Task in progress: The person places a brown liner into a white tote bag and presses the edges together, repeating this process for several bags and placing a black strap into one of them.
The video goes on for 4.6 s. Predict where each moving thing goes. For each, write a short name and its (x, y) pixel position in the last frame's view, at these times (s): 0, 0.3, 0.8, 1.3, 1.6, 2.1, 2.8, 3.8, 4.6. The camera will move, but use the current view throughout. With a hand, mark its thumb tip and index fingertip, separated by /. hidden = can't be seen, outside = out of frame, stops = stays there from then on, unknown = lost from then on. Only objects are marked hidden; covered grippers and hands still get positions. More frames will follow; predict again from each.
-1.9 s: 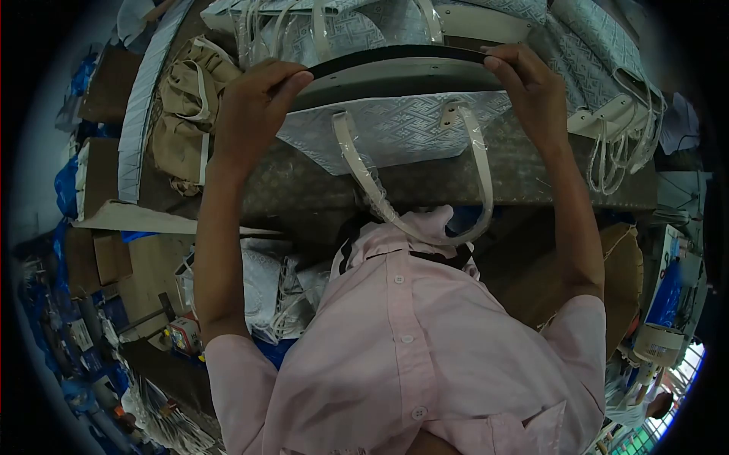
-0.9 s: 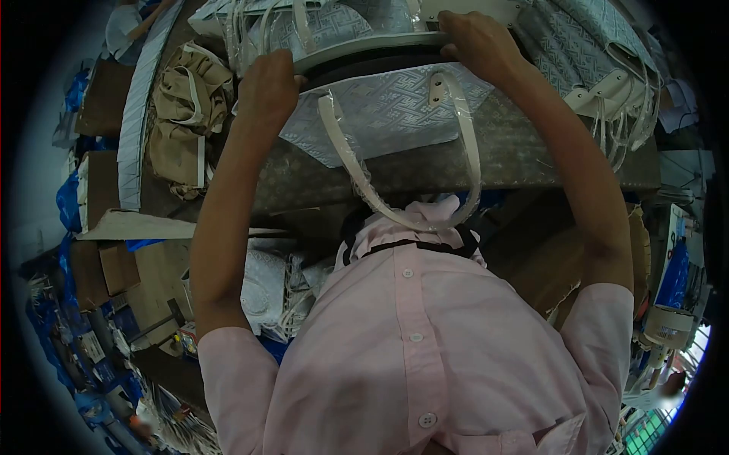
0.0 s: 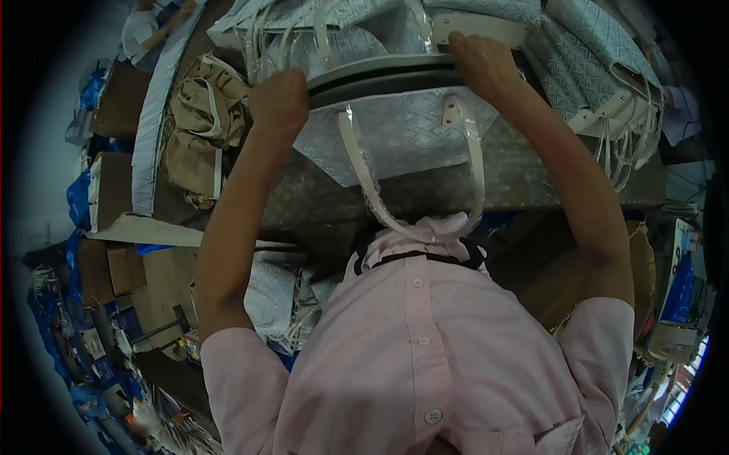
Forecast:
white patterned tote bag: (393, 123) (391, 129) (403, 135) (364, 158) stops
brown fabric liner: (214, 100) (214, 100) (214, 100) (214, 100) (221, 101) (215, 74) (202, 55) (251, 49) outside
black strap: (385, 69) (382, 88) (381, 109) stops
left hand: (298, 88)/(292, 88) (335, 87)/(323, 64) (298, 99)/(326, 62) (207, 121)/(210, 108) (201, 156)/(193, 152) (202, 146)/(198, 144) (146, 146)/(158, 134) (190, 88)/(207, 62) (137, 40)/(157, 8)
right hand: (457, 57)/(461, 45) (433, 76)/(450, 46) (453, 91)/(462, 78) (377, 95)/(362, 67) (202, 148)/(200, 123) (151, 70)/(160, 74) (75, 91)/(83, 72) (162, 59)/outside outside

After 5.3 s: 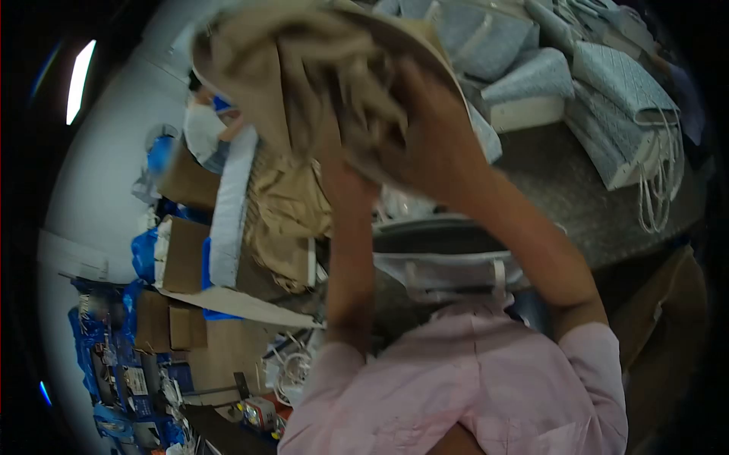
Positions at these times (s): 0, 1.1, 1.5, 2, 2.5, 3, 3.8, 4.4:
white patterned tote bag: (444, 256) (460, 250) (460, 264) (478, 249) (480, 261) (480, 263) (473, 243) (470, 241)
brown fabric liner: (325, 91) (568, 127) (454, 178) (427, 246) (391, 241) (398, 248) (409, 239) (420, 242)
left hand: (322, 118)/(330, 75) (353, 245)/(356, 250) (357, 244)/(358, 250) (373, 244)/(375, 238) (380, 248)/(378, 239) (380, 242)/(384, 243) (397, 248)/(396, 243) (408, 252)/(401, 243)
right hand: (365, 130)/(375, 79) (577, 173)/(567, 144) (471, 141)/(461, 117) (486, 236)/(458, 224) (412, 256)/(402, 228) (433, 249)/(419, 234) (449, 250)/(446, 237) (459, 248)/(451, 237)

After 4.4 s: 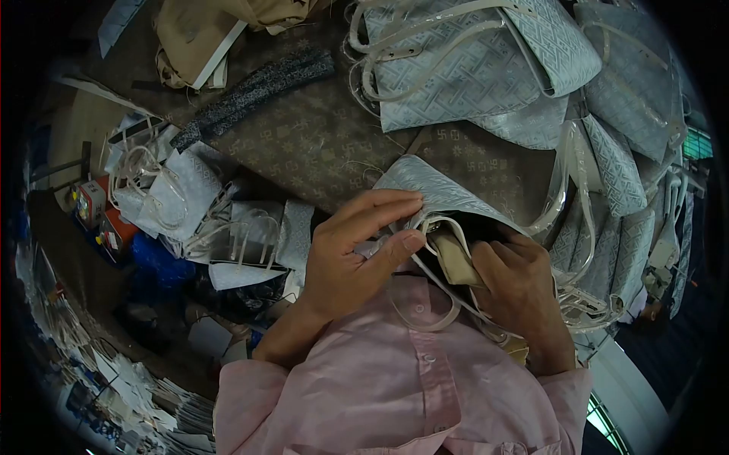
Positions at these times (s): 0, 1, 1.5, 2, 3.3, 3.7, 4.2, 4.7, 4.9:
white patterned tote bag: (444, 210) (442, 204) (461, 234) (489, 275) (448, 233) (446, 231) (430, 204) (433, 208) (437, 216)
brown fabric liner: (456, 256) (449, 262) (473, 261) (456, 241) (449, 241) (447, 239) (439, 244) (441, 247) (440, 254)
left hand: (421, 242)/(415, 205) (424, 245)/(415, 212) (421, 222)/(415, 203) (419, 219)/(420, 202) (423, 232)/(427, 201) (429, 257)/(426, 208) (420, 267)/(412, 199) (403, 258)/(423, 212) (401, 257)/(422, 220)
right hand: (468, 276)/(480, 267) (460, 273)/(473, 263) (480, 291)/(508, 250) (423, 245)/(418, 235) (457, 218)/(483, 234) (464, 216)/(484, 231) (455, 220)/(477, 228) (449, 230)/(473, 240) (451, 239)/(475, 247)

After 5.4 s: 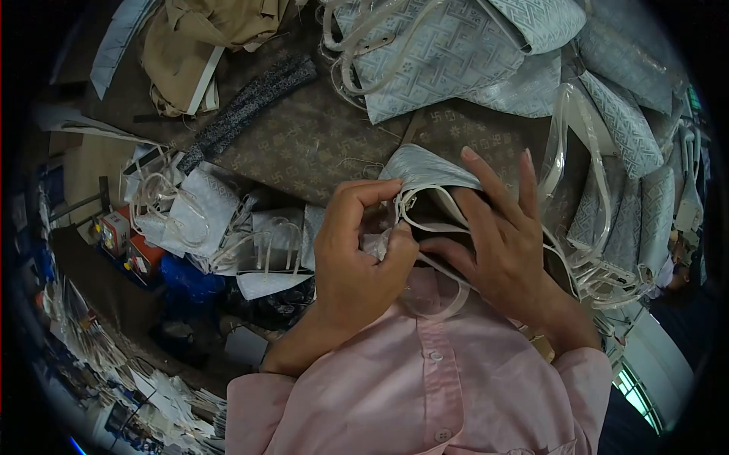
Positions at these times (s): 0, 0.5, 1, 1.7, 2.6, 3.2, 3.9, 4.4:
white patterned tote bag: (439, 205) (432, 207) (441, 211) (436, 208) (441, 208) (443, 208) (461, 244) (475, 265)
brown fabric liner: (439, 216) (432, 231) (445, 233) (438, 235) (447, 235) (446, 231) (435, 236) (469, 253)
left hand: (395, 229)/(393, 190) (387, 231)/(391, 201) (391, 231)/(406, 207) (397, 241)/(394, 208) (408, 244)/(413, 209) (431, 229)/(412, 209) (419, 214)/(418, 202) (436, 206)/(429, 203)
right hand: (429, 240)/(458, 208) (450, 220)/(473, 227) (457, 224)/(488, 226) (447, 233)/(483, 239) (455, 236)/(480, 239) (440, 234)/(470, 229) (429, 245)/(454, 219) (456, 274)/(485, 214)

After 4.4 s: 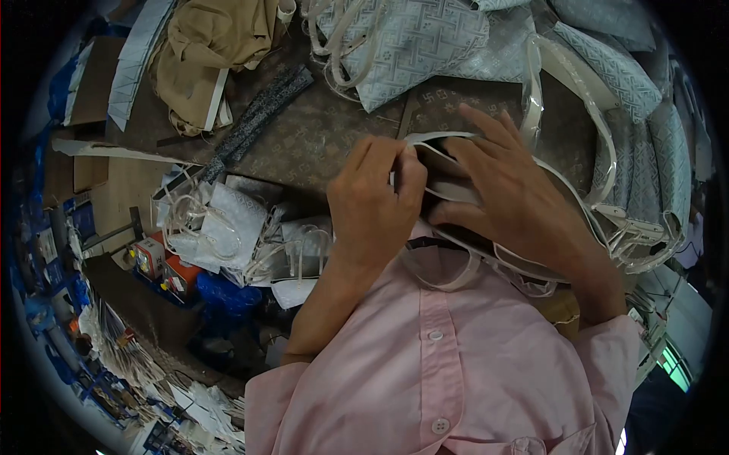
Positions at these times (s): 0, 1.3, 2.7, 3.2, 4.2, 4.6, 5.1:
white patterned tote bag: (456, 199) (515, 235) (532, 261) (557, 248) (559, 247) (541, 237) (540, 243)
brown fabric liner: (447, 188) (518, 228) (528, 269) (554, 248) (554, 246) (533, 237) (529, 237)
left hand: (403, 147)/(397, 147) (404, 188)/(398, 195) (395, 217)/(448, 151) (602, 243)/(607, 230) (594, 237)/(598, 228) (583, 258)/(585, 220) (581, 237)/(595, 214)
right hand: (440, 212)/(453, 147) (423, 168)/(407, 159) (588, 276)/(609, 294) (594, 250)/(614, 256) (598, 259)/(608, 253) (567, 270)/(597, 261) (552, 274)/(586, 253)

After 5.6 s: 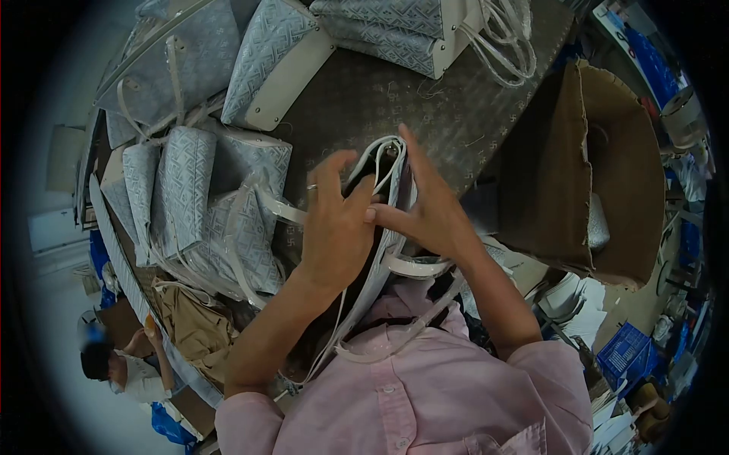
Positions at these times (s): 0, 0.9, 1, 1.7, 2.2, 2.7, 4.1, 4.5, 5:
white patterned tote bag: (359, 267) (367, 215) (368, 215) (364, 204) (375, 206) (371, 207) (342, 281) (333, 292) (330, 288)
brown fabric liner: (336, 301) (386, 217) (387, 218) (399, 201) (401, 200) (401, 195) (337, 276) (327, 288) (318, 284)
left hand: (370, 203)/(374, 182) (387, 197)/(381, 171) (382, 204)/(380, 181) (385, 200)/(386, 180) (383, 193)/(385, 171) (387, 189)/(386, 169) (394, 153)/(407, 134) (339, 236)/(340, 194) (269, 356)/(276, 335)
right hand: (381, 209)/(410, 135) (418, 189)/(404, 155) (418, 186)/(403, 156) (422, 187)/(407, 156) (417, 186)/(403, 152) (412, 185)/(402, 153) (411, 169)/(418, 163) (405, 138)/(427, 139) (397, 157)/(410, 160)

